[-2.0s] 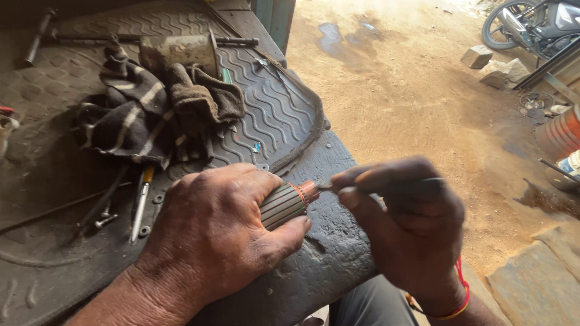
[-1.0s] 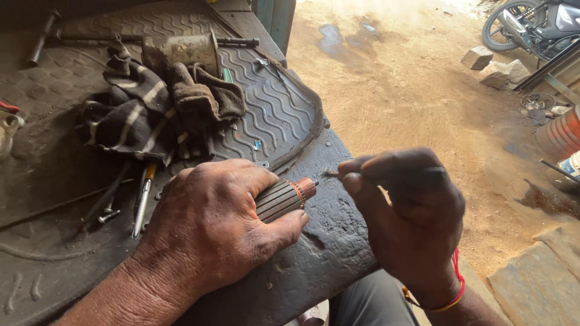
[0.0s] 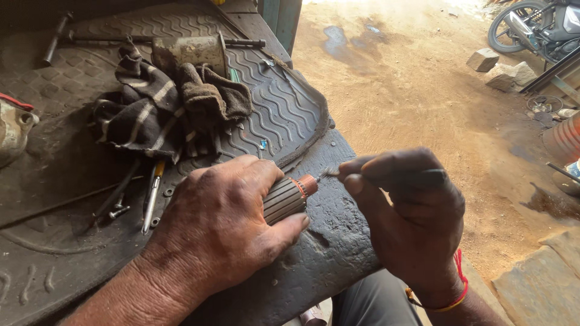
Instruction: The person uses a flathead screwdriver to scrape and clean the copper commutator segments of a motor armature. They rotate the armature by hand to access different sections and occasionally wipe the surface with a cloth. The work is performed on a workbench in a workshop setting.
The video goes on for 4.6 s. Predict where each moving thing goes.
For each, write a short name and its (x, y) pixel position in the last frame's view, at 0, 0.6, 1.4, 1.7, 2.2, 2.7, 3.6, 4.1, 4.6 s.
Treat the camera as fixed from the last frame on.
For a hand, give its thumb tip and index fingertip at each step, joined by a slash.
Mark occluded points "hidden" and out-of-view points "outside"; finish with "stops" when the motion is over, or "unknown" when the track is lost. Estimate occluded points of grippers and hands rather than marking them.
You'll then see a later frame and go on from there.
dark-handled flathead screwdriver: (386, 177) (374, 184) (374, 183) (373, 184) (381, 183) (376, 189) stops
left hand: (302, 227)/(268, 195) (301, 222)/(265, 202) (305, 221)/(267, 197) (307, 217)/(268, 191) (307, 224)/(271, 194) (303, 218)/(272, 188) (306, 220)/(268, 190) (301, 214)/(263, 201) (304, 219)/(265, 202)
right hand: (352, 182)/(366, 170) (340, 193)/(354, 182) (341, 189)/(354, 180) (341, 193)/(352, 185) (345, 187)/(356, 179) (342, 198)/(355, 187) (339, 189)/(351, 182) (340, 199)/(353, 189) (343, 188)/(355, 180)

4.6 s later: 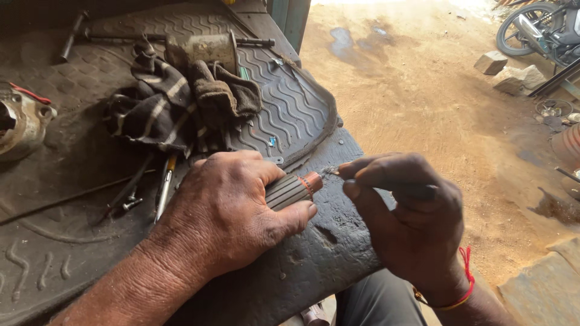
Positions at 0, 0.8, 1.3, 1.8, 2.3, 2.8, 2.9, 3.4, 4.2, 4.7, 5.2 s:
dark-handled flathead screwdriver: (382, 183) (390, 185) (384, 191) (384, 187) (377, 196) (376, 189) (379, 188) (378, 194) (375, 200) (374, 193) (384, 188)
left hand: (311, 215)/(272, 198) (312, 226)/(271, 172) (301, 221)/(272, 193) (304, 215)/(266, 195) (305, 213)/(272, 187) (307, 212)/(270, 190) (302, 216)/(267, 197) (300, 216)/(265, 194) (304, 219)/(267, 194) (302, 217)/(264, 197) (307, 222)/(274, 203)
right hand: (350, 185)/(362, 177) (358, 186)/(374, 176) (349, 198)/(362, 186) (349, 192)/(363, 183) (342, 200)/(356, 191) (341, 193)/(352, 186) (344, 190)/(354, 184) (342, 196)/(356, 187) (342, 200)/(355, 193) (342, 198)/(353, 189) (345, 189)/(357, 185)

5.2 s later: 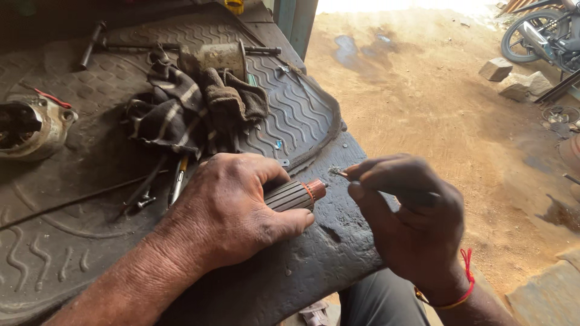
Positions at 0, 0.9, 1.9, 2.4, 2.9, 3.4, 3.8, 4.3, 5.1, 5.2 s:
dark-handled flathead screwdriver: (384, 187) (374, 201) (387, 188) (374, 194) (375, 193) (377, 193) (386, 198) (376, 210) (376, 201) (371, 195)
left hand: (310, 219)/(278, 202) (305, 211)/(283, 186) (305, 224)/(272, 184) (308, 219)/(276, 179) (306, 222)/(270, 192) (305, 220)/(274, 193) (304, 223)/(277, 206) (310, 217)/(282, 189) (309, 214)/(284, 189) (309, 214)/(273, 208)
right hand: (346, 187)/(358, 183) (346, 201)/(356, 191) (357, 197)/(370, 183) (347, 200)/(352, 192) (350, 196)/(357, 189) (353, 198)/(361, 189) (355, 201)/(362, 194) (346, 210)/(356, 201) (345, 206)/(354, 198) (348, 196)/(354, 191)

